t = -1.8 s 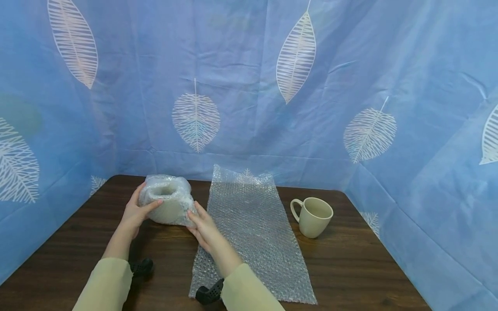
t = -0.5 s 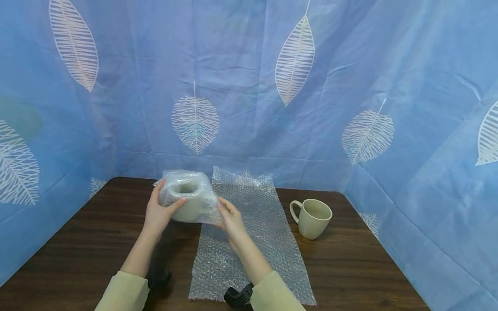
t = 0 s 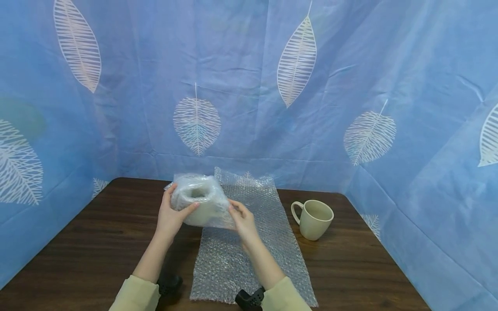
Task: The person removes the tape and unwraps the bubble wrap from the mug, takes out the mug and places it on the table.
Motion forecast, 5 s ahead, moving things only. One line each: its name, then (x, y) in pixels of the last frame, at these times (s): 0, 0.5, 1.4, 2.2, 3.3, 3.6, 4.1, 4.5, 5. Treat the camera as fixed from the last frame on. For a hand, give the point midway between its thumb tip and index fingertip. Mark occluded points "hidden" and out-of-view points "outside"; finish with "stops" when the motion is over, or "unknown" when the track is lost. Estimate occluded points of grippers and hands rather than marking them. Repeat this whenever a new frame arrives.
white ceramic mug: (198, 204) (209, 206) (232, 210) (246, 214) (250, 223) stops
bubble wrap sheet with tape: (203, 202) (213, 204) (234, 208) (248, 211) (252, 221) stops
left hand: (192, 192) (204, 194) (222, 198) (237, 202) (242, 211) (242, 211) (243, 210) (241, 207) (242, 201)
right hand: (234, 203) (245, 206) (264, 206) (278, 207) (281, 218) (280, 219) (281, 216) (279, 206) (273, 198)

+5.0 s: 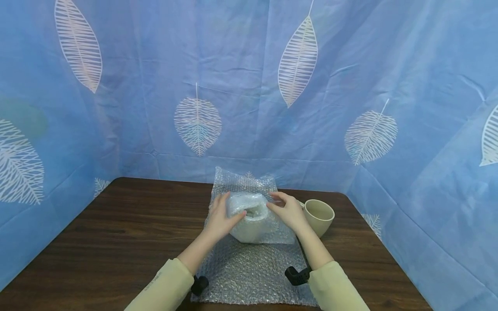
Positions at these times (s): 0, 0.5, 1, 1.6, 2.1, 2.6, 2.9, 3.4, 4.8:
left hand: (243, 201) (249, 199) (248, 201) (249, 202) (249, 203) (247, 203) (247, 203) (245, 201) (221, 202)
right hand: (273, 198) (266, 200) (265, 202) stops

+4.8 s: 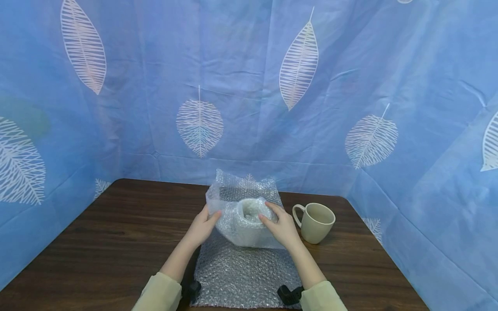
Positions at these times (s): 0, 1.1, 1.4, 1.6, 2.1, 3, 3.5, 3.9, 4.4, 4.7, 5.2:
bubble wrap sheet with tape: (246, 225) (245, 225) (244, 225) (245, 225) (245, 225) (243, 225) (242, 224) (241, 224) (239, 227) (237, 228) (236, 233)
left hand: (222, 204) (222, 209) (221, 209) (221, 210) (222, 211) (221, 211) (220, 210) (215, 206) (211, 209) (203, 206) (203, 213)
right hand: (268, 208) (272, 207) (272, 207) (272, 208) (274, 217) (273, 223) (274, 222) (276, 224) (280, 221) (282, 224) (286, 232)

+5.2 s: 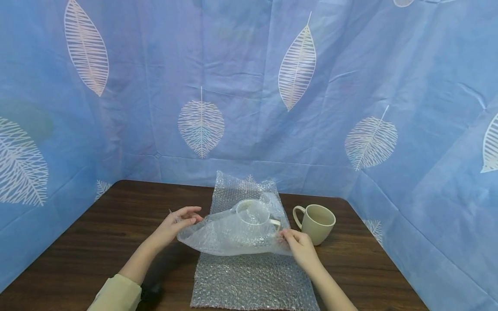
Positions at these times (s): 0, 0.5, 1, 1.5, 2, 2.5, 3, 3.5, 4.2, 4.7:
bubble wrap sheet with tape: (237, 234) (237, 243) (238, 245) (238, 246) (238, 244) (239, 243) (238, 242) (238, 244) stops
left hand: (204, 214) (205, 232) (204, 239) (201, 241) (210, 245) (220, 243) (221, 247) (220, 251) (220, 253) (221, 246)
right hand: (286, 232) (280, 244) (277, 251) (277, 252) (277, 249) (276, 245) (274, 247) (272, 252) (272, 255) (273, 256)

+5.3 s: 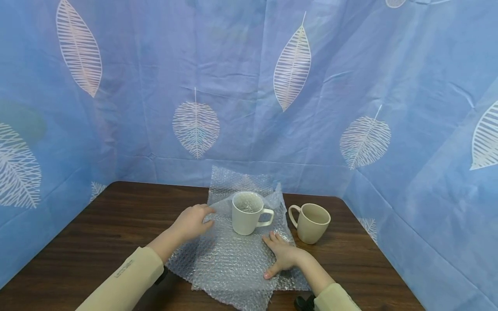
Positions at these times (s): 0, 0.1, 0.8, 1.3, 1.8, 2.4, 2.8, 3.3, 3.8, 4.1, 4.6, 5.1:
left hand: (222, 217) (223, 214) (228, 208) (231, 206) (230, 202) (229, 199) (228, 200) (228, 200) (232, 205) (233, 208) (232, 213) unknown

